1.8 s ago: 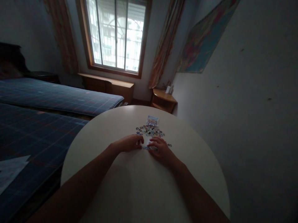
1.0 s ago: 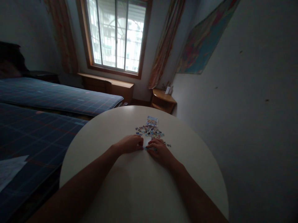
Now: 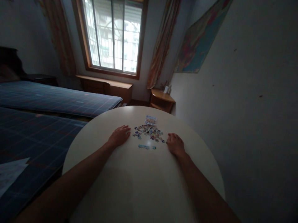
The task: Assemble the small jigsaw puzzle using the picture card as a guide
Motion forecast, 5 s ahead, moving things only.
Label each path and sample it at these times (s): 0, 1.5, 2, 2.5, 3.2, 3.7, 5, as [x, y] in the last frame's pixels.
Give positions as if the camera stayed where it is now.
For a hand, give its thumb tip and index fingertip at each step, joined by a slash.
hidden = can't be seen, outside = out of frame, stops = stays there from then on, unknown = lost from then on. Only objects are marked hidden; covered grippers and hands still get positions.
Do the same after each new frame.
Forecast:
left hand: [129, 133]/[130, 129] [140, 131]/[142, 129] [146, 131]/[148, 129] [146, 134]/[147, 132] [146, 134]/[148, 133] [142, 133]/[143, 131] [146, 136]/[146, 136]
right hand: [169, 138]/[167, 135] [169, 140]/[168, 138] [168, 139]/[167, 137] [156, 138]/[152, 131] [153, 138]/[151, 134] [146, 148]/[144, 144] [150, 137]/[148, 136]

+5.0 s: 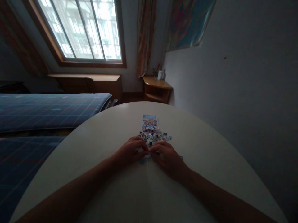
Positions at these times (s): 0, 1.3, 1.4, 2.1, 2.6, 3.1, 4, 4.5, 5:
light blue corner puzzle piece: [163, 167] [163, 167] [163, 167] [163, 167] [163, 167] [164, 162] [162, 156] [164, 152] [164, 152]
light blue edge puzzle piece: [149, 151] [155, 157] [156, 157] [156, 158] [160, 155] stops
left hand: [147, 151]/[146, 151] [149, 161]/[154, 160] [149, 161]/[153, 160] [149, 160]/[154, 160] [149, 160]/[155, 157] [149, 161]/[157, 159] [148, 160]/[159, 159] [148, 160]/[157, 155] [147, 152]/[144, 135]
right hand: [153, 153]/[150, 152] [159, 155]/[156, 154] [159, 155]/[156, 154] [158, 155]/[155, 155] [161, 156]/[159, 155] [165, 164]/[165, 162] [165, 156]/[161, 155] [170, 153]/[166, 149] [163, 152]/[156, 140]

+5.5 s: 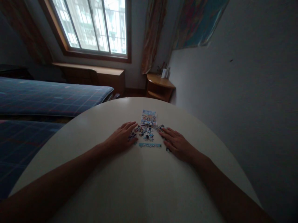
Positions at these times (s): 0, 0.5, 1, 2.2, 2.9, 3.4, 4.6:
blue and white patterned puzzle piece: hidden hidden hidden hidden hidden [164, 141] [148, 156]
left hand: [137, 137]/[138, 125] [135, 132]/[134, 124] [137, 128]/[136, 124] [133, 134]/[137, 128] [136, 138]/[140, 133] [141, 147]/[143, 149] [140, 150]/[144, 148]
right hand: [165, 141]/[159, 133] [167, 134]/[165, 130] [168, 133]/[166, 131] [161, 142]/[159, 141] [161, 144]/[157, 142] [165, 140]/[163, 139] [152, 159]/[148, 156]

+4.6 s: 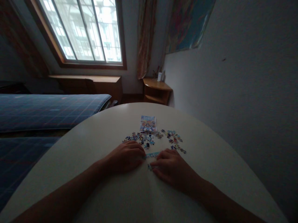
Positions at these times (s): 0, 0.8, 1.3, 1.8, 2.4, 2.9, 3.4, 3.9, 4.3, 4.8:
blue and white patterned puzzle piece: [150, 167] [147, 169] [151, 170] [151, 174] [152, 172] stops
left hand: [141, 161]/[145, 159] [136, 148]/[141, 146] [130, 140]/[134, 136] [129, 140]/[133, 135] [126, 135]/[127, 134] [124, 140]/[129, 135] [130, 142]/[132, 140] [135, 145]/[136, 146] [136, 147]/[141, 145] [136, 148]/[141, 148]
right hand: [155, 170]/[150, 168] [155, 174]/[147, 167] [154, 176]/[151, 175] [154, 175]/[154, 178] [155, 177]/[153, 182] [160, 158]/[154, 155] [160, 159]/[153, 156] [160, 160]/[154, 157] [160, 160]/[154, 157] [157, 164]/[147, 151]

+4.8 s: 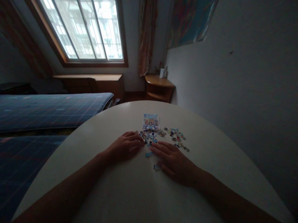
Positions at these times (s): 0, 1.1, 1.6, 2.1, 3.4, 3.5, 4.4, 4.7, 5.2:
sky blue puzzle piece: hidden [143, 146] [150, 150] [153, 154] [160, 161] stops
left hand: [140, 147]/[145, 147] [141, 144]/[141, 146] [150, 151]/[148, 150] [148, 153]/[149, 152] [147, 154]/[149, 155] [147, 154]/[149, 154] [147, 160]/[155, 150] [148, 160]/[154, 150] [147, 157]/[153, 151]
right hand: [161, 162]/[150, 149] [159, 159]/[155, 148] [157, 160]/[152, 149] [159, 156]/[157, 153] [162, 162]/[161, 159] [163, 162]/[161, 159] [168, 144]/[165, 131] [168, 145]/[164, 135] [172, 142]/[167, 136]

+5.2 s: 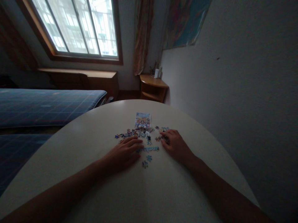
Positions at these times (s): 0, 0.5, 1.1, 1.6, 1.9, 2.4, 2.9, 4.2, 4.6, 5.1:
dark multicolored puzzle piece: hidden [163, 137] [163, 139] [144, 152] [143, 155] [143, 154] [142, 154] [142, 155] [141, 154] [143, 158]
left hand: [138, 154]/[144, 148] [138, 153]/[143, 147] [134, 151]/[142, 147] [140, 154]/[142, 152] [139, 155]/[141, 155] [138, 153]/[141, 153] [138, 153]/[140, 153] [138, 155]/[141, 157] [136, 152]/[140, 152] [139, 159]/[143, 160]
right hand: [162, 140]/[159, 134] [163, 139]/[162, 139] [163, 141]/[161, 139] [148, 153]/[147, 151] [148, 158]/[148, 153] [147, 169]/[145, 163] [149, 172]/[146, 167] [146, 174]/[143, 161] [145, 171]/[144, 165] [147, 164]/[145, 160]

